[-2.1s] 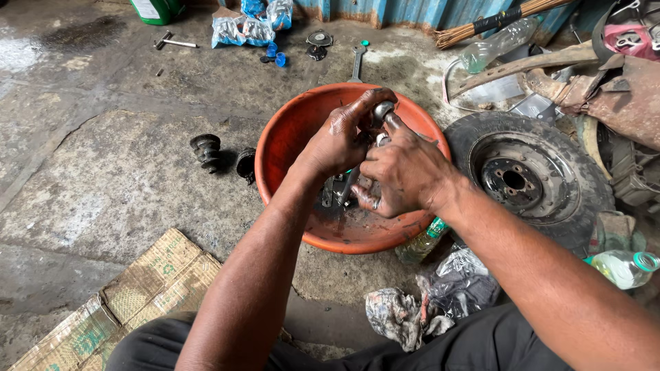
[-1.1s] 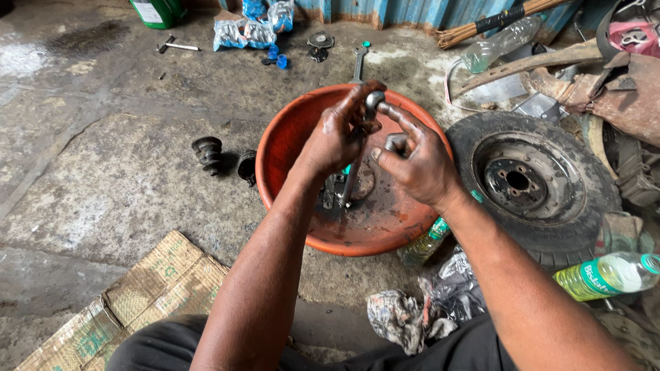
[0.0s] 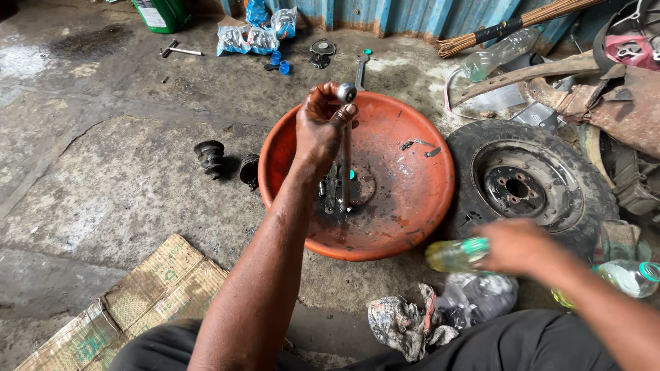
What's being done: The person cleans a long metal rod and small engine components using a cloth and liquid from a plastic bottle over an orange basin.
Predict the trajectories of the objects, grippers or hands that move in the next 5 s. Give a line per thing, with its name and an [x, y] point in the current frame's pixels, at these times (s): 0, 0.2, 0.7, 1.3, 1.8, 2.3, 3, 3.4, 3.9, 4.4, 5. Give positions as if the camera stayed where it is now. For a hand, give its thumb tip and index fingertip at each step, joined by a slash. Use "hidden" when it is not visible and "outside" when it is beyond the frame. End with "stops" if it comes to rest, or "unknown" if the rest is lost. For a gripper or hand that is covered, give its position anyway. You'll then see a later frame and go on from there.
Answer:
long metal rod with eye ends: [346, 157] [344, 157] [353, 167] [350, 175] [354, 184] [357, 180] [361, 178] [358, 176] [361, 174] [363, 171] [358, 183]
clear plastic squirt bottle with green cap and torn label: [459, 255] [538, 215] [570, 66] [543, 67] [567, 76] [589, 74] [596, 80] [599, 78] [591, 85] [583, 82] [571, 85]
left hand: [353, 107]/[344, 93] [347, 106]/[335, 95] [374, 106]/[366, 88] [370, 101]/[369, 88] [371, 91]/[383, 86] [383, 97]/[381, 98] [390, 106]/[394, 90] [393, 114]/[383, 94] [401, 111]/[390, 89] [401, 113]/[402, 83] [389, 113]/[388, 72]
right hand: [485, 269]/[480, 237] [550, 213]/[538, 212] [497, 69]/[530, 43] [456, 82]/[483, 61] [455, 83]/[486, 61] [462, 90]/[489, 74] [474, 91]/[506, 77] [471, 95]/[496, 79] [474, 92]/[498, 79] [472, 98]/[494, 87] [462, 97]/[484, 89]

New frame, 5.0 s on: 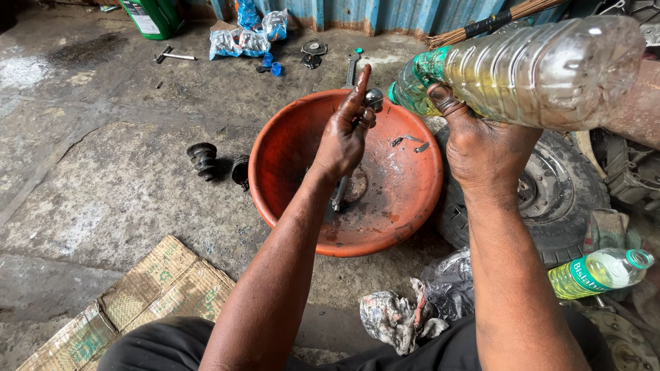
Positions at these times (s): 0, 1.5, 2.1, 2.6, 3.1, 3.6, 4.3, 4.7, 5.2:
long metal rod with eye ends: [344, 181] [347, 152] [341, 167] [341, 172] [340, 173] [339, 157] [334, 153] stops
clear plastic squirt bottle with green cap and torn label: [521, 74] [539, 67] [533, 70] [523, 78] [532, 67] [525, 68] [511, 75] [500, 74] [484, 76]
left hand: [373, 111]/[369, 70] [355, 84]/[370, 80] [381, 110]/[383, 85] [378, 117]/[372, 77] [374, 111]/[370, 80] [360, 119]/[362, 102] [347, 130]/[347, 120] [344, 119]/[350, 109] [342, 118]/[343, 117]
right hand: [434, 92]/[457, 83] [454, 77]/[485, 60] [446, 78]/[476, 65] [440, 95]/[463, 84] [442, 79]/[469, 68] [435, 85]/[458, 73] [424, 89]/[443, 79] [416, 85]/[438, 76] [407, 99]/[428, 87]

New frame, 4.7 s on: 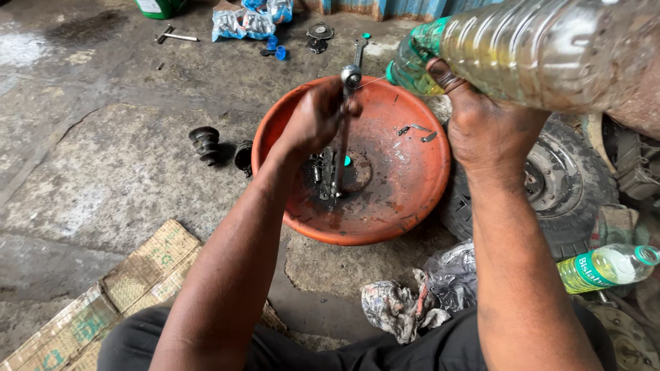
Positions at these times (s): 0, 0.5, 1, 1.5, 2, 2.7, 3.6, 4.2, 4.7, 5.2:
long metal rod with eye ends: [342, 139] [342, 136] [345, 126] [343, 128] [338, 126] [285, 92] [253, 106] [249, 119] [255, 105] [315, 152]
clear plastic squirt bottle with green cap and torn label: [521, 55] [500, 58] [465, 108] [452, 127] [447, 132] [484, 111] [501, 86] [490, 81] [502, 122] [477, 269]
left hand: [353, 104]/[359, 93] [350, 103]/[351, 102] [350, 146]/[348, 141] [349, 159]/[343, 156] [346, 174]/[341, 174] [337, 134]/[339, 133] [319, 118]/[306, 111] [320, 133]/[300, 124] [320, 136]/[310, 125] [319, 109]/[321, 95]
right hand: [433, 66]/[455, 57] [421, 81]/[443, 69] [414, 125]/[430, 113] [409, 143]/[423, 132] [409, 151]/[419, 143] [426, 134]/[447, 122] [434, 109]/[455, 100] [434, 102]/[451, 92] [507, 112]/[499, 103] [474, 255]/[464, 233]

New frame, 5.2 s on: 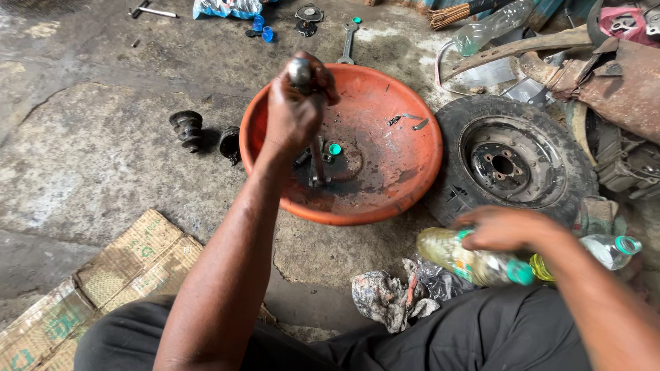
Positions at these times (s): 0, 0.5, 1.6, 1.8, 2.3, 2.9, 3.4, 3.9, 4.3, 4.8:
long metal rod with eye ends: [315, 142] [314, 148] [350, 81] [304, 72] [307, 64] [344, 38] [346, 41] [388, 87] [363, 78] [331, 67]
clear plastic squirt bottle with green cap and torn label: [472, 260] [430, 222] [472, 217] stops
dirty grey-white cloth rag: [383, 299] [383, 299] [342, 130] [368, 170] [375, 176] [408, 158] [456, 99] [354, 146] [368, 91] [345, 118]
left hand: [319, 98]/[323, 82] [323, 93]/[323, 84] outside outside unknown
right hand: [467, 246]/[457, 224] [419, 208]/[431, 180] [350, 120]/[348, 102] [360, 169]/[367, 145] [395, 148]/[378, 157] [405, 141]/[391, 146] [508, 48]/[476, 30] [378, 127]/[348, 126] [387, 104]/[385, 65] [352, 122]/[359, 92]

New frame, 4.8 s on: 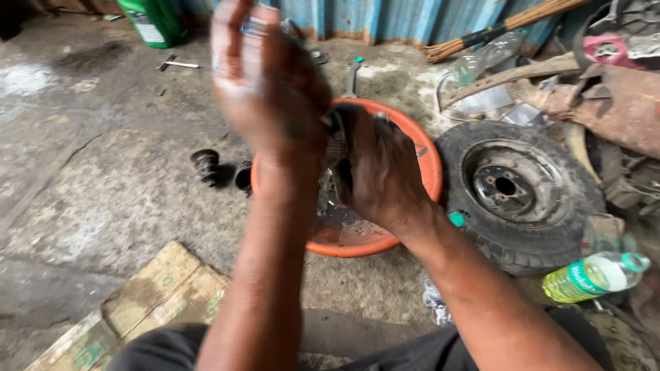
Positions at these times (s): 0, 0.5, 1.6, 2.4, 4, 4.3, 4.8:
long metal rod with eye ends: [322, 108] [302, 90] [277, 141] [296, 158] [330, 167] [306, 173] [325, 148]
dirty grey-white cloth rag: [338, 149] [406, 149] [304, 172] [384, 213] [299, 87] [226, 75] [257, 54]
left hand: [271, 15]/outside outside [163, 96]/[200, 118] [177, 84]/[208, 111] [293, 82]/[308, 92] [222, 26]/[236, 26] [231, 26]/[244, 20]
right hand: [346, 152]/[349, 127] [406, 132]/[402, 154] [304, 201]/[300, 175] [396, 217]/[388, 190] [357, 200]/[353, 204] [364, 221]/[361, 215] [378, 210]/[366, 212]

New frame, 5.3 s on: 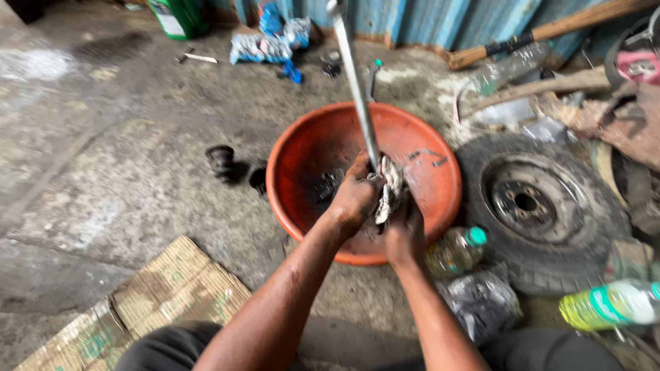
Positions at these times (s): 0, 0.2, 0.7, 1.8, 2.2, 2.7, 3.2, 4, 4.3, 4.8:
long metal rod with eye ends: [358, 93] [312, 89] [239, 136] [211, 122] [316, 149] [335, 150] [296, 144] [337, 155] [314, 163] [268, 150]
dirty grey-white cloth rag: [389, 191] [358, 178] [339, 186] [329, 180] [415, 224] [405, 254] [392, 225] [340, 184] [384, 204] [380, 194]
left hand: [386, 170]/[386, 160] [342, 128]/[355, 134] [181, 121]/[212, 120] [155, 83]/[158, 110] [294, 135]/[312, 152] [343, 135]/[345, 171] [243, 84]/[254, 132] [279, 97]/[286, 126] [236, 92]/[253, 128] [166, 78]/[196, 131]
right hand: [397, 191]/[381, 192] [384, 197]/[375, 195] [350, 188]/[361, 159] [321, 129]/[321, 126] [396, 224]/[412, 194] [392, 231]/[389, 233] [391, 196]/[375, 189] [338, 196]/[355, 163] [365, 202]/[366, 177] [370, 205]/[375, 178]

